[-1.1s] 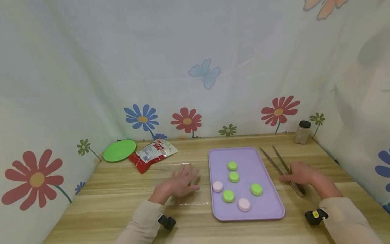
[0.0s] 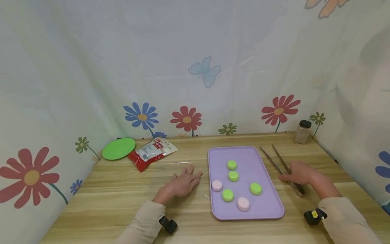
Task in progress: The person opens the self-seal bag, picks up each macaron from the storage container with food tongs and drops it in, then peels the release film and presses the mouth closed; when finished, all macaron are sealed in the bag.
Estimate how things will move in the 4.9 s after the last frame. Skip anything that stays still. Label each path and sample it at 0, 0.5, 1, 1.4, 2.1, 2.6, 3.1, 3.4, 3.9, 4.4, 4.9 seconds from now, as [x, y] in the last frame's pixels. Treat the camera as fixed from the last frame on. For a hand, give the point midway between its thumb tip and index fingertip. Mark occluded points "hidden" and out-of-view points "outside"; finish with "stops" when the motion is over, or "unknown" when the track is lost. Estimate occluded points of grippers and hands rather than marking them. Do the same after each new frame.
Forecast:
clear self-seal plastic bag: [182, 182] [182, 179] [181, 177] stops
metal food tongs: [283, 169] [285, 163] [267, 163] [264, 167] [245, 169] [224, 171] [206, 170] [200, 168] [200, 168] [227, 170] [258, 174]
green macaron: [232, 165] [232, 165] [232, 165] [231, 164] [211, 167] [196, 167] [181, 166] [172, 166] [168, 169] stops
right hand: [280, 177] [286, 170] [273, 167] [269, 170] [252, 171] [233, 170] [216, 171] [209, 170] [207, 168] [236, 170] [268, 173]

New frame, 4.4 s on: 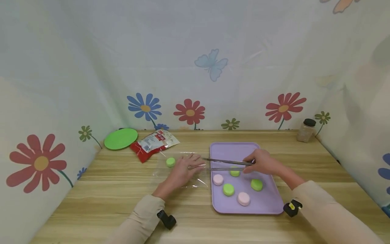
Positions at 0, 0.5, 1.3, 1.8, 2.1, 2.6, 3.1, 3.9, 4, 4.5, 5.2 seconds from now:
metal food tongs: [229, 165] [260, 171] [252, 163] [223, 165] [211, 164] [203, 163] [202, 165] [199, 166] [208, 167] [248, 173] [238, 169]
green macaron: [235, 172] [235, 172] [218, 161] hidden hidden hidden hidden [163, 173] stops
pink macaron: [218, 180] [218, 180] [218, 180] [218, 180] [218, 180] [218, 180] [218, 180] [218, 180] [218, 180] [218, 180] [205, 170]
right hand: [237, 166] [270, 170] [260, 165] [231, 165] [220, 163] [211, 162] [210, 165] [207, 166] [215, 166] [257, 172] [247, 168]

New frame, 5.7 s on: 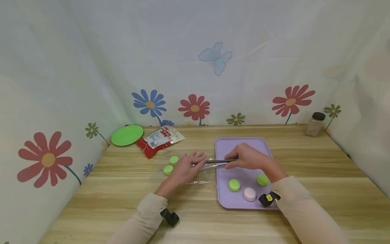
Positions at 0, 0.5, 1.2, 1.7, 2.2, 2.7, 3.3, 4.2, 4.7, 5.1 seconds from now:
metal food tongs: [213, 165] [204, 168] [203, 169] [211, 169] [266, 169] [289, 175] [266, 166] [216, 159] [219, 160] [215, 163]
pink macaron: [190, 171] [169, 176] [166, 177] stops
green macaron: [263, 180] [263, 180] [263, 180] [263, 180] [263, 180] [263, 178] [241, 166] [195, 164] stops
right hand: [220, 164] [210, 167] [210, 168] [220, 168] [277, 168] [300, 172] [276, 165] [222, 160] [226, 161] [222, 163]

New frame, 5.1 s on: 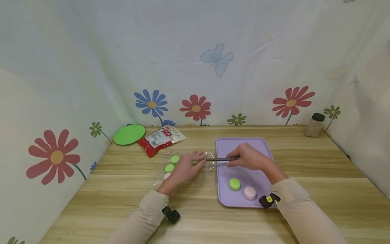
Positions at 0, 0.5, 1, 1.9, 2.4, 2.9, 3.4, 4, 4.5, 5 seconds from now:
metal food tongs: [215, 162] [223, 165] [280, 174] [274, 170] [243, 161] [221, 159] [216, 156] [252, 159] [264, 154] [265, 164]
pink macaron: [250, 192] [250, 192] [250, 192] [242, 173] [214, 163] hidden hidden hidden hidden hidden
right hand: [222, 162] [231, 165] [292, 170] [288, 167] [255, 162] [229, 159] [222, 156] [259, 164] [271, 158] [273, 166]

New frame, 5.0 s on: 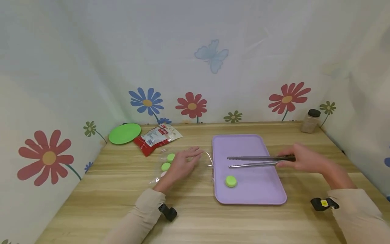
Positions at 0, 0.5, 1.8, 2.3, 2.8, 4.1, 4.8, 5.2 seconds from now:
metal food tongs: [261, 161] [259, 168] [209, 166] [248, 153] [290, 141] [286, 155] stops
green macaron: [231, 181] [228, 174] [178, 179] stops
right hand: [269, 163] [267, 166] [218, 166] [255, 157] [286, 148] [282, 155] [200, 173] [197, 177]

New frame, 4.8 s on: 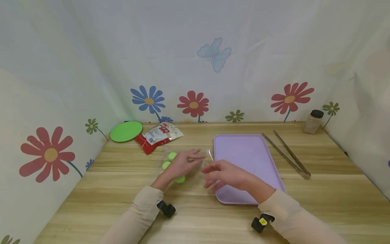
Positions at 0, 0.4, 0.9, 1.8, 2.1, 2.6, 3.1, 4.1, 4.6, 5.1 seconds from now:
clear self-seal plastic bag: [184, 167] [184, 168] [185, 166] [179, 177] [182, 190] [186, 190] stops
green macaron: [172, 156] [172, 156] [168, 161] [160, 172] [164, 192] [173, 199] stops
green macaron: [166, 165] [166, 165] [164, 171] [160, 182] [172, 202] [186, 206] [186, 203] stops
pink macaron: hidden hidden hidden [162, 193] [183, 209] [198, 208] [199, 203] stops
green macaron: hidden hidden hidden [176, 178] [183, 187] [191, 188] [190, 185] stops
pink macaron: hidden hidden hidden [171, 168] [172, 183] [176, 186] stops
green macaron: [180, 179] [180, 179] [179, 178] [179, 189] [194, 194] [203, 190] [203, 186] stops
left hand: [200, 158] [199, 157] [196, 146] [172, 161] [168, 173] [168, 171] [166, 163] [167, 160] stops
right hand: [201, 172] [197, 176] [196, 179] [197, 180] [203, 170] [204, 165] [206, 157] [174, 151] [166, 150] [165, 153]

